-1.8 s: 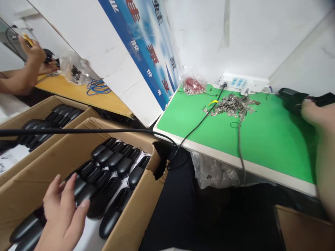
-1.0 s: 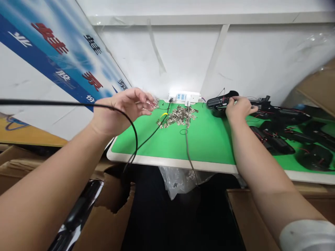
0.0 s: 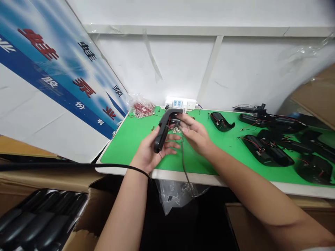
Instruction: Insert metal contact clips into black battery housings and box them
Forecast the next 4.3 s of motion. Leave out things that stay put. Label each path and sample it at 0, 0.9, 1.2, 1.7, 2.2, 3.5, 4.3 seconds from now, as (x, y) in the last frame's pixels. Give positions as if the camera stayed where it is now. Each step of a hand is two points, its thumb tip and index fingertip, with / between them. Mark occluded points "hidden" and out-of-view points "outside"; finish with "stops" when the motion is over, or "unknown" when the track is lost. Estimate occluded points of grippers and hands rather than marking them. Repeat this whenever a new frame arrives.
black battery housing: (164, 127) (158, 134) (156, 134) (174, 158) (142, 135) (152, 150) (153, 155)
small metal contact clip: hidden hidden hidden hidden (160, 124) (148, 129) (148, 134)
left hand: (162, 126)/(174, 129) (165, 134)/(150, 126) (165, 134)/(147, 125) (161, 144)/(155, 142) (149, 134)/(149, 137) (155, 137)/(155, 129) (149, 130)/(155, 135)
right hand: (180, 129)/(172, 115) (169, 142)/(163, 128) (167, 145)/(161, 139) (178, 137)/(174, 143) (158, 124)/(158, 127) (154, 130)/(148, 129) (152, 135)/(147, 134)

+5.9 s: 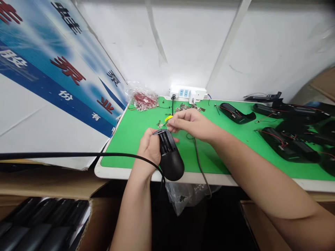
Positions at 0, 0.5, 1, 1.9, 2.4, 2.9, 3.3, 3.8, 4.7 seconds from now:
black battery housing: (170, 155) (158, 149) (148, 145) (143, 139) (61, 159) outside outside outside outside
right hand: (168, 123)/(171, 129) (164, 123)/(161, 122) (157, 124)/(157, 124) (166, 128)/(165, 129) (171, 136)/(168, 134) (169, 135)/(168, 133) (170, 135)/(169, 134) (171, 129)/(169, 126) (177, 131)/(172, 130)

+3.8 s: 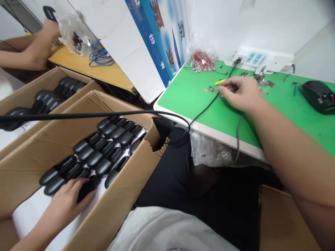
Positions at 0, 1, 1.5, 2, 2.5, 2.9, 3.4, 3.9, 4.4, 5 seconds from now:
black battery housing: (87, 188) (102, 151) hidden hidden hidden hidden hidden hidden hidden hidden
black battery housing: (319, 96) (319, 96) (319, 96) (319, 96) (322, 69) (223, 91) (207, 89) (212, 91) (216, 103) (217, 105)
small metal contact clip: hidden hidden hidden hidden hidden hidden (226, 91) (239, 81) (230, 77) (228, 79)
left hand: (94, 189)/(89, 182) (109, 157)/(110, 143) unknown
right hand: (219, 91)/(218, 88) (225, 94)/(220, 93) (222, 95)/(218, 94) (298, 61)/(306, 57) (321, 67)/(330, 67) (233, 74)/(235, 81) (227, 94)/(228, 95) (239, 84)/(239, 88) (233, 78)/(232, 84) (233, 81)/(229, 87)

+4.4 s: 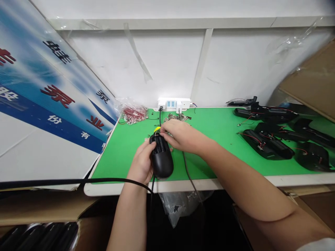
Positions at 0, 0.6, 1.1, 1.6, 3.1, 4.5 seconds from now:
black battery housing: (161, 155) (162, 158) (162, 159) (162, 159) (162, 162) (167, 165)
small metal contact clip: (160, 133) (159, 135) (158, 136) (157, 135) (156, 136) (161, 140)
left hand: (160, 141)/(162, 138) (160, 140)/(162, 140) (158, 136)/(161, 139) (154, 134)/(159, 140) (159, 137)/(159, 141) (161, 141)/(167, 147)
right hand: (162, 134)/(164, 137) (163, 137)/(164, 141) (160, 137)/(161, 141) (161, 137)/(160, 140) (160, 139)/(163, 140) (166, 143)/(168, 143)

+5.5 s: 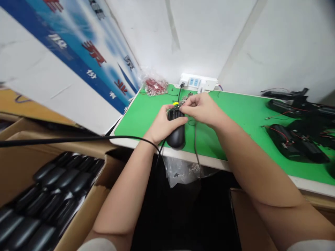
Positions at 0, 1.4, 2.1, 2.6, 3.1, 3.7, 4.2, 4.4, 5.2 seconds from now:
black battery housing: (284, 142) (284, 142) (284, 142) (286, 132) (288, 113) (138, 118) (147, 118) (157, 121) (182, 133)
small metal contact clip: hidden hidden hidden hidden hidden hidden (172, 108) (182, 105) (183, 107)
right hand: (181, 111)/(184, 112) (190, 99)/(186, 102) (238, 90)/(236, 84) (278, 141)/(291, 136) (281, 128)/(286, 120) (179, 115)/(175, 114) (174, 110)/(172, 111) (186, 110)/(182, 108) (185, 109)/(181, 109)

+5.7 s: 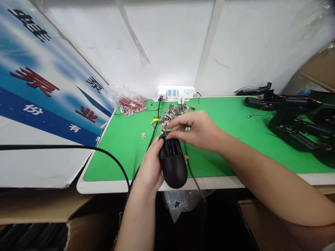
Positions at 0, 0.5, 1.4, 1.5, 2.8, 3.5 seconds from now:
black battery housing: (173, 161) (174, 161) (175, 162) (175, 163) (179, 170) (175, 194)
small metal contact clip: (165, 134) (166, 134) (168, 132) (169, 133) (170, 141) hidden
left hand: (165, 138)/(170, 136) (166, 137)/(173, 132) (166, 135)/(174, 133) (165, 135)/(174, 133) (170, 142)/(180, 147) (194, 180)/(168, 156)
right hand: (168, 135)/(166, 134) (172, 134)/(166, 138) (170, 133)/(170, 136) (171, 134)/(173, 137) (175, 144)/(177, 145) (171, 145)/(177, 152)

